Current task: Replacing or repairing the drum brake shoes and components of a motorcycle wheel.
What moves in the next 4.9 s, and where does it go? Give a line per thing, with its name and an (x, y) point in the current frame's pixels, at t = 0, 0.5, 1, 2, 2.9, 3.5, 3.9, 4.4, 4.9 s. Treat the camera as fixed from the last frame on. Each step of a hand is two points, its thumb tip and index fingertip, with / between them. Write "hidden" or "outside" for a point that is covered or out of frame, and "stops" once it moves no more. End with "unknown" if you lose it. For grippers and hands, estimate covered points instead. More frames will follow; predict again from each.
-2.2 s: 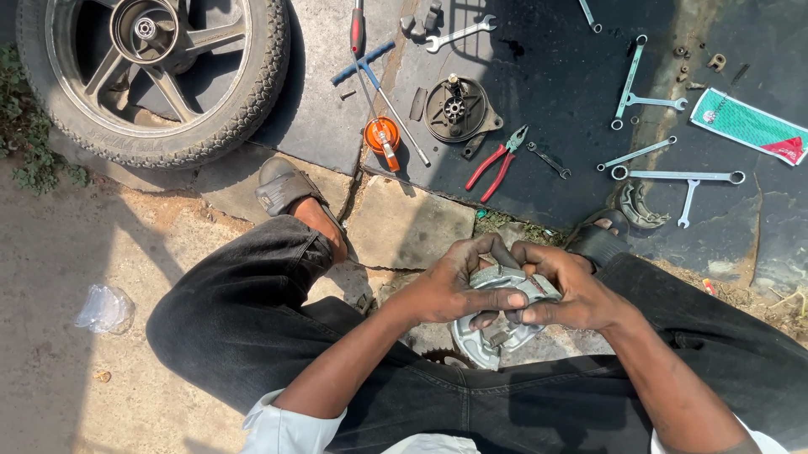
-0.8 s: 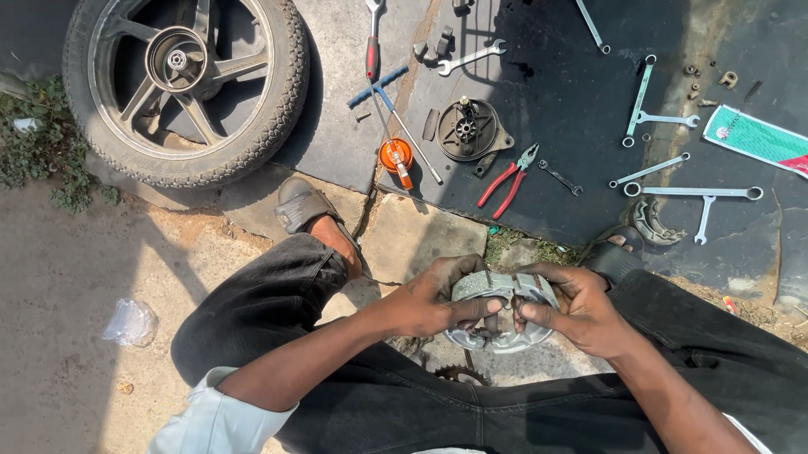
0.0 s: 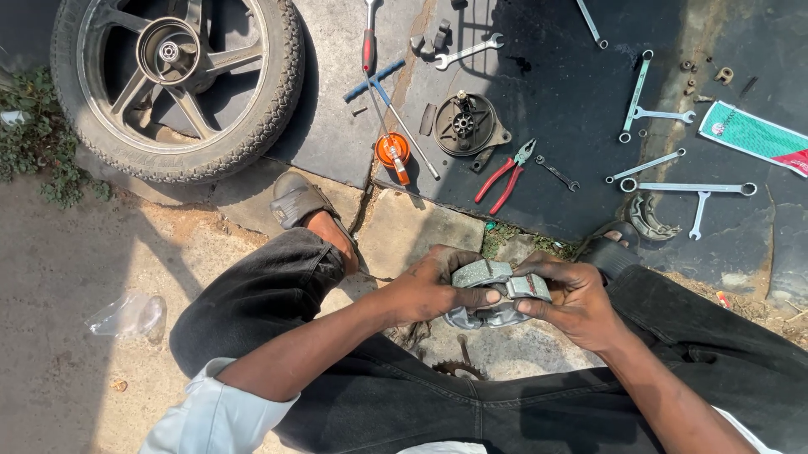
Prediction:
silver brake shoe pair with springs: (496, 293) (500, 293) (499, 290) (505, 317) (499, 316) (536, 254) (569, 63) (460, 205) (482, 234)
left hand: (502, 303)/(491, 282) (503, 302)/(479, 270) (505, 299)/(502, 282) (507, 318)/(492, 292) (505, 302)/(500, 293) (495, 264)/(494, 227) (541, 28)/(546, 29) (454, 186)/(451, 183) (482, 217)/(471, 214)
right hand: (521, 308)/(512, 282) (529, 301)/(532, 263) (526, 294)/(527, 264) (512, 330)/(511, 296) (525, 308)/(502, 274) (583, 240)/(572, 220) (633, 49)/(596, 46) (487, 137)/(500, 138) (460, 147)/(494, 113)

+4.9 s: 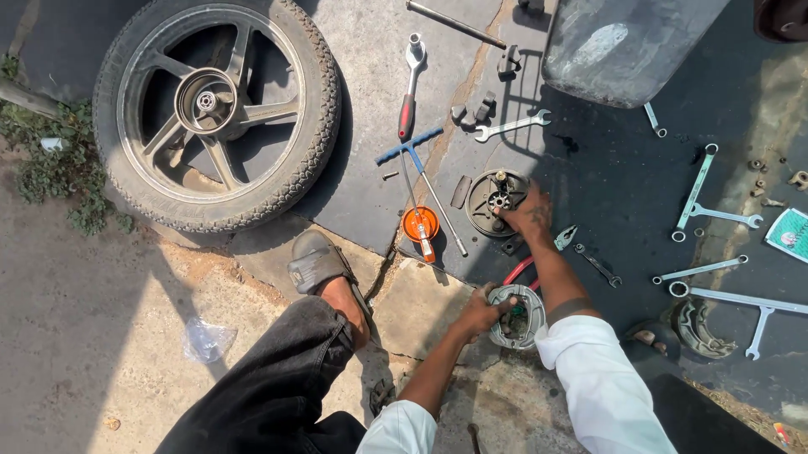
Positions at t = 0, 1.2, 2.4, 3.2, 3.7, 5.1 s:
silver brake shoe pair with springs: (515, 317) (506, 327) (496, 254) (493, 252) (492, 251) (500, 254)
round dark brake backing plate: (499, 203) (501, 244) (498, 252) stops
left hand: (518, 300)/(504, 290) (513, 305)/(503, 301) (496, 248)/(476, 245) (490, 248)/(473, 247) (489, 247)/(474, 246) (489, 249)/(471, 231)
right hand: (494, 213)/(532, 179) (498, 225)/(510, 214) (498, 248)/(500, 232) (496, 246)/(501, 230) (495, 246)/(505, 229) (503, 244)/(512, 225)

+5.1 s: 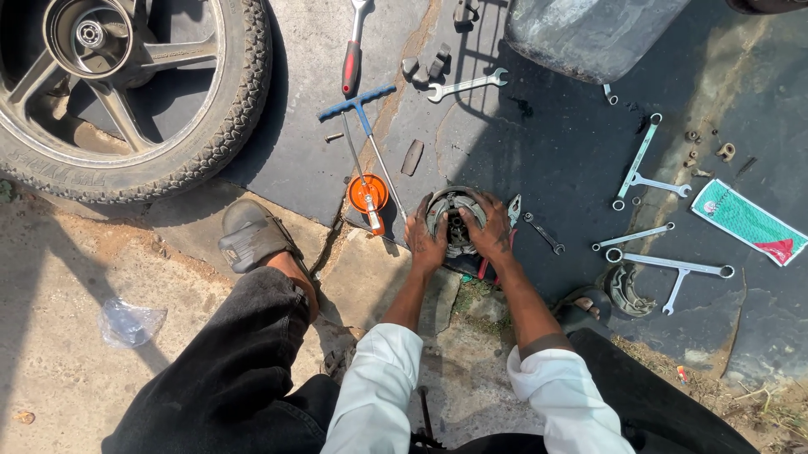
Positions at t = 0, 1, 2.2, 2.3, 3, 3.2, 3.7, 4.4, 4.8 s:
silver brake shoe pair with springs: (456, 221) (456, 223) (454, 240) (447, 245) (448, 244) (438, 295) (409, 296) (447, 276) (455, 275)
round dark brake backing plate: (456, 221) (457, 220) (446, 234) (441, 239) (434, 236) (414, 279) (390, 279) (434, 263) (441, 260)
red-handled pliers: (510, 227) (510, 227) (510, 227) (510, 227) (504, 217) (521, 246) (631, 244) (502, 300) (541, 305)
left hand: (446, 215)/(428, 195) (439, 212)/(424, 191) (397, 213)/(468, 216) (397, 218)/(455, 216) (401, 215)/(451, 203) (345, 266)/(450, 241) (326, 282)/(408, 241) (392, 242)/(453, 231) (401, 242)/(463, 238)
right hand: (460, 210)/(469, 191) (468, 204)/(485, 191) (481, 207)/(469, 191) (481, 207)/(466, 198) (472, 252)/(517, 230) (505, 235)/(510, 239) (633, 253)/(596, 229) (491, 333)/(525, 284) (506, 334)/(544, 293)

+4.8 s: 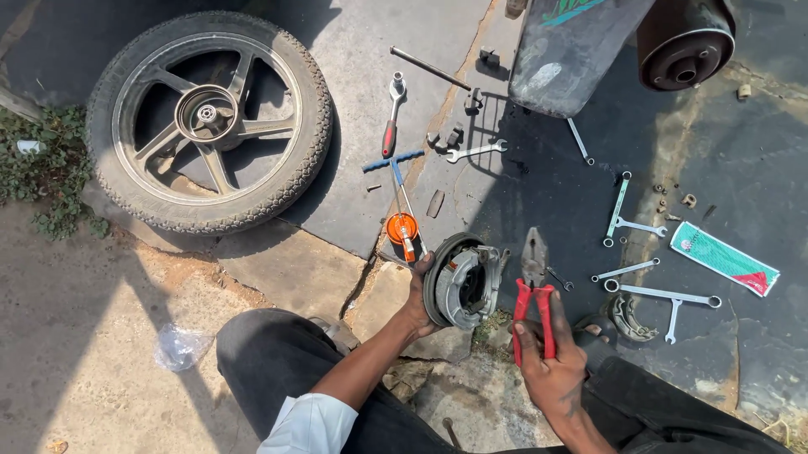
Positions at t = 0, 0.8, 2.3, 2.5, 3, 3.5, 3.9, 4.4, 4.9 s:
silver brake shoe pair with springs: (468, 286) (470, 282) (457, 260) (453, 252) (463, 279) (473, 297) (473, 281) (479, 286) (486, 295)
round dark brake backing plate: (457, 280) (458, 276) (445, 258) (439, 250) (453, 273) (462, 285) (463, 274) (467, 279) (470, 289)
red-handled pliers: (535, 293) (543, 305) (493, 321) (487, 312) (501, 283) (515, 305) (517, 301) (523, 298) (532, 269)
left hand: (427, 256)/(473, 261) (429, 259)/(470, 254) (409, 239)/(453, 225) (397, 234)/(455, 228) (418, 252)/(469, 250) (445, 287)/(481, 265) (437, 265)/(476, 258) (433, 268)/(475, 260) (465, 315)/(476, 249)
right hand: (513, 328)/(538, 290) (528, 339)/(553, 301) (492, 354)/(509, 308) (491, 346)/(509, 305) (493, 323)/(518, 276) (507, 335)/(542, 299) (507, 335)/(534, 298) (510, 311)/(523, 292) (522, 290)/(546, 277)

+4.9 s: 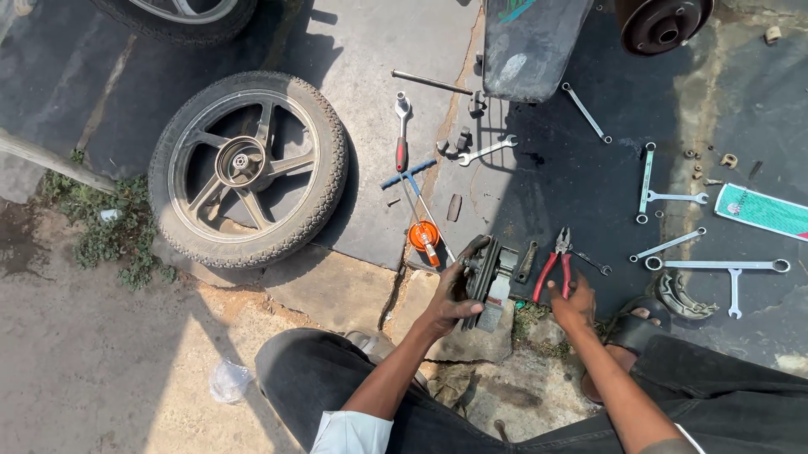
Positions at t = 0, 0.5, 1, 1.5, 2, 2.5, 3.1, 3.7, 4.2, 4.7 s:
round dark brake backing plate: (481, 282) (482, 278) (482, 280) (506, 288) (507, 282) (493, 311) (484, 275) (487, 251) (500, 251) (500, 251)
flat metal brake lever arm: (528, 261) (528, 261) (528, 261) (528, 261) (528, 261) (528, 261) (528, 261) (521, 280) (523, 264) (493, 245)
left hand: (476, 307)/(486, 244) (498, 316)/(484, 242) (507, 298)/(459, 261) (483, 290)/(417, 252) (468, 278)/(458, 276) (472, 332)/(459, 338) (491, 315)/(486, 318) (486, 288)/(484, 287) (476, 287)/(461, 279) (496, 256)/(485, 257)
right hand: (549, 284)/(574, 269) (518, 297)/(524, 252) (502, 309)/(505, 278) (524, 289)/(522, 285) (524, 274)/(520, 270) (505, 304)/(506, 291) (487, 253)/(481, 242) (521, 273)/(522, 268) (511, 276)/(527, 282) (515, 257)/(512, 269)

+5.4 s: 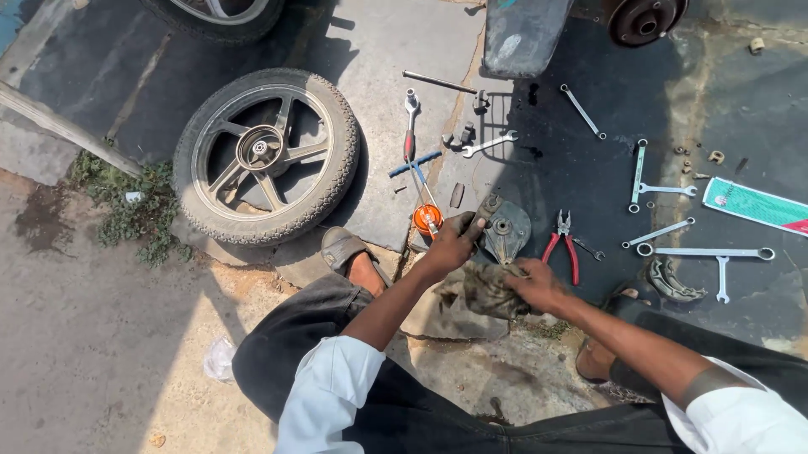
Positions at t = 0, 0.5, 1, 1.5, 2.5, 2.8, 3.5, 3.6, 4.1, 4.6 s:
flat metal brake lever arm: (484, 212) (497, 243) (510, 276) (493, 262) (471, 244) (478, 250) stops
dirty olive rag: (482, 290) (518, 256) (614, 210) (560, 237) (487, 300) stops
left hand: (486, 221)/(485, 234) (511, 271)/(514, 255) (516, 278)/(513, 295) (544, 273)/(539, 277) (473, 248)/(476, 249) (479, 253)/(482, 252) (481, 250)/(482, 247) (481, 251)/(481, 246) (479, 246)/(478, 244) (477, 247)/(483, 256)
right hand: (503, 277)/(507, 279) (533, 256)/(534, 246) (649, 193)/(636, 193) (557, 241)/(563, 238) (498, 270)/(503, 275) (511, 279)/(511, 281) (488, 235)/(483, 233) stops

